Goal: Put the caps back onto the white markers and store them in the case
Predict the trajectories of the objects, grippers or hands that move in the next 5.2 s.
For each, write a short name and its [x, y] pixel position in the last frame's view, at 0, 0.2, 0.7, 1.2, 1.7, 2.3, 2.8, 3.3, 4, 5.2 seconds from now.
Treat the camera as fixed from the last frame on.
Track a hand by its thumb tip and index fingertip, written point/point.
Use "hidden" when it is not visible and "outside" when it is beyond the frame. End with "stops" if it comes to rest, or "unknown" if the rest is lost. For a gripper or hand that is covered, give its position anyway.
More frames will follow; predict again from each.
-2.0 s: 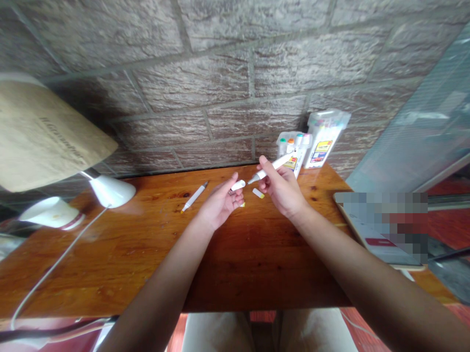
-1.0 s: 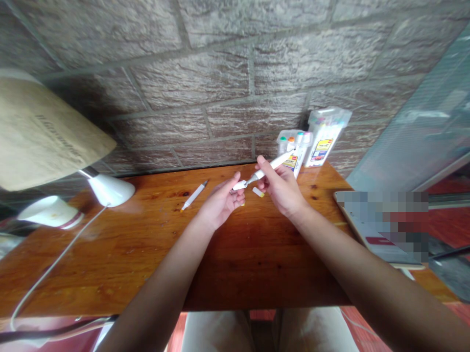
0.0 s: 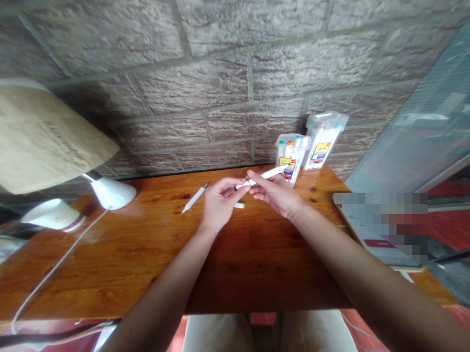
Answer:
white marker with black tips: [264, 176] [265, 175] [263, 181] [269, 167] [273, 165] [260, 186] [254, 193] [254, 191] [255, 194] [202, 187]
white cap with black end: [242, 185] [243, 184] [262, 182] [259, 189] [259, 198] [258, 210] hidden hidden hidden hidden
left hand: [251, 189]/[245, 185] [252, 189]/[245, 182] [255, 189]/[249, 186] [263, 194]/[262, 201] [267, 199]/[264, 204] [245, 183]/[247, 193] [257, 191]/[255, 187] [256, 191]/[256, 191] [248, 187]/[252, 189] [211, 184]/[209, 190]
right hand: [247, 173]/[246, 180] [249, 170]/[250, 178] [256, 166]/[262, 177] [254, 165]/[257, 180] [261, 159]/[261, 168] [243, 179]/[257, 202] [238, 191]/[245, 204] [241, 194]/[248, 207] [245, 196]/[252, 211] [257, 192]/[257, 191]

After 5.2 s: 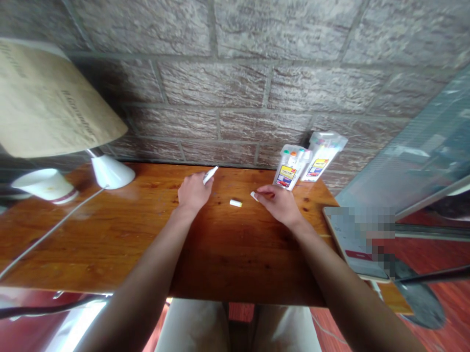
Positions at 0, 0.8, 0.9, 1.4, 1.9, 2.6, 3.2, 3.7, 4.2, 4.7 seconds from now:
white marker with black tips: [205, 180] [236, 194] [238, 194] [238, 195] [244, 198] [262, 188] [268, 186] [276, 192] [283, 189] [286, 193]
white cap with black end: hidden hidden hidden hidden hidden [249, 202] [253, 201] [260, 207] [265, 204] [266, 209]
white cap with black end: hidden [268, 203] [267, 195] [264, 184] [259, 193] [276, 173] [283, 170] [292, 177] [298, 176] [302, 180]
left hand: [214, 179]/[211, 185] [247, 192]/[241, 198] [248, 193]/[241, 199] [250, 194]/[242, 200] [250, 199]/[246, 200] [261, 202]/[252, 208] [261, 202]/[254, 209] [268, 211]/[260, 212] [266, 210]/[252, 218] [269, 214]/[252, 221]
right hand: [256, 193]/[257, 193] [264, 199]/[265, 192] [266, 191]/[267, 182] [271, 182]/[274, 174] [253, 198]/[254, 190] [267, 181]/[272, 175] [293, 165]/[272, 174] [313, 168]/[272, 179] [319, 168]/[284, 189] [312, 167]/[293, 192]

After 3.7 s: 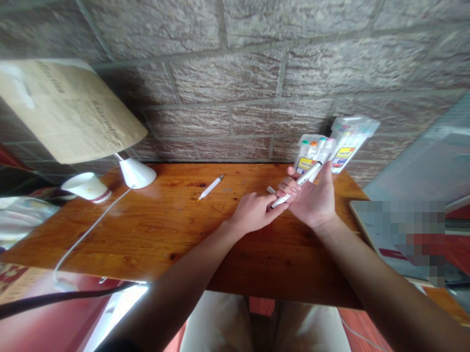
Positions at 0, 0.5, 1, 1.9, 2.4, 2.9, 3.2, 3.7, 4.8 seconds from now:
white marker with black tips: [295, 186] [302, 183] [306, 186] [296, 174] [348, 146] [319, 151] [290, 178] [287, 176] [291, 176]
white cap with black end: [278, 202] [283, 200] [285, 204] [275, 190] [319, 135] [298, 135] [263, 175] [266, 191] [276, 190]
white cap with black end: [314, 169] [319, 168] [323, 172] [319, 157] [380, 158] [341, 170] [321, 180] [313, 161] [309, 161]
left hand: [287, 206]/[278, 207] [285, 205]/[269, 214] [287, 209]/[269, 217] [279, 194]/[272, 202] [275, 193]/[273, 189] [275, 193]/[272, 187] [259, 171]/[257, 168] [274, 180]/[272, 189] [284, 192]/[281, 196]
right hand: [338, 158]/[290, 173] [345, 157]/[304, 182] [336, 157]/[314, 185] [298, 162]/[288, 172] [362, 144]/[352, 143] [321, 157]/[319, 152] [294, 182]/[291, 177] [300, 167]/[292, 164] [306, 159]/[297, 168]

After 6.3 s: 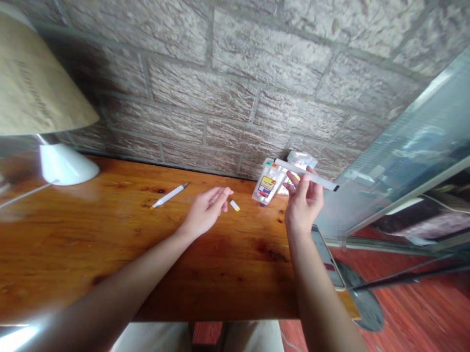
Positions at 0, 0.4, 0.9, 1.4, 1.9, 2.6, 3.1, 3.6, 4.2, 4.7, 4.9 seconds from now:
white marker with black tips: [306, 175] [300, 176] [299, 175] [296, 174] [296, 168] [294, 171] [295, 173] [287, 162] [296, 160] [278, 158] [269, 171]
white cap with black end: [331, 186] [317, 183] [310, 183] [311, 179] [311, 163] [308, 174] [308, 175] [298, 155] [309, 157] [279, 161] [271, 163]
left hand: [230, 192]/[233, 197] [231, 192]/[233, 198] [232, 193]/[234, 199] [234, 197]/[236, 202] [238, 200]/[238, 206] [238, 201]/[232, 215] [238, 202]/[232, 215] stops
right hand: [306, 177]/[306, 168] [298, 178]/[300, 167] [299, 178]/[309, 162] [298, 177]/[302, 166] [292, 177]/[301, 161] [297, 177]/[304, 173] [294, 177]/[291, 184] [287, 178]/[284, 165] [286, 155]/[285, 152] [278, 150]/[277, 147] [286, 146]/[283, 146]

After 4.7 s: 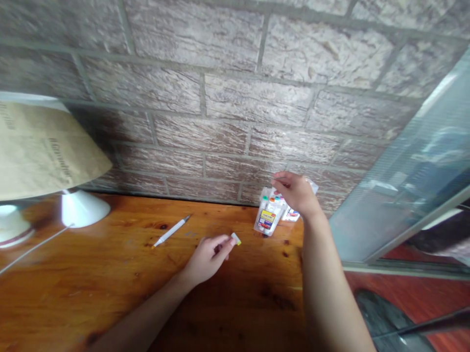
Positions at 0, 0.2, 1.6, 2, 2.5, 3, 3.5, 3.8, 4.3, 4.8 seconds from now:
white marker with black tips: [274, 190] [265, 203] stops
white marker with yellow tips: [172, 231] [172, 231] [208, 216] [229, 234] [243, 226] [247, 225] [250, 230] [243, 233] [256, 233] [246, 237]
white cap with yellow end: hidden hidden [215, 254] [215, 254] [215, 246] [219, 228] [214, 226] [216, 225] [209, 221] [214, 225]
left hand: [236, 241]/[231, 256] [236, 242]/[230, 255] [209, 220]/[211, 213] [227, 237]/[229, 232] [219, 248]/[226, 244] [218, 223]/[217, 224] [213, 216]/[212, 219] [214, 217]/[212, 221] [207, 212]/[208, 212] [212, 217]/[213, 215]
right hand: [274, 180]/[273, 177] [281, 178]/[279, 177] [211, 250]/[212, 246] [229, 229]/[225, 237] [237, 227]/[235, 230] [249, 222]/[245, 208] [235, 228]/[234, 225] [228, 234]/[226, 230] [240, 228]/[237, 231] [231, 234]/[228, 233]

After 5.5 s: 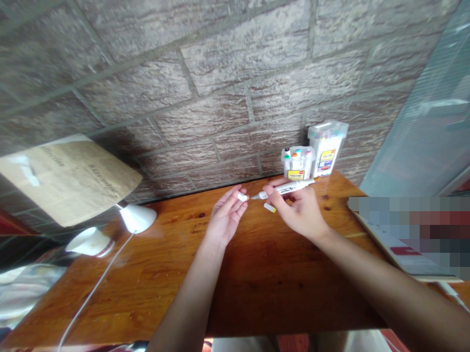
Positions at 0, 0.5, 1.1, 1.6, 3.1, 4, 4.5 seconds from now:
white marker with yellow tips: [284, 189] [281, 191] [284, 190] [281, 191] [284, 186] [280, 192] [274, 195]
left hand: [239, 191]/[239, 186] [239, 192]/[238, 184] [239, 194]/[241, 184] [238, 194]/[240, 184] [230, 189]/[230, 189] [244, 190]/[240, 203] [248, 191]/[247, 203]
right hand: [267, 188]/[265, 193] [263, 195]/[265, 200] [266, 192]/[268, 197] [264, 195]/[267, 200] [266, 190]/[266, 196] [264, 192]/[262, 196] [259, 197]/[256, 198]

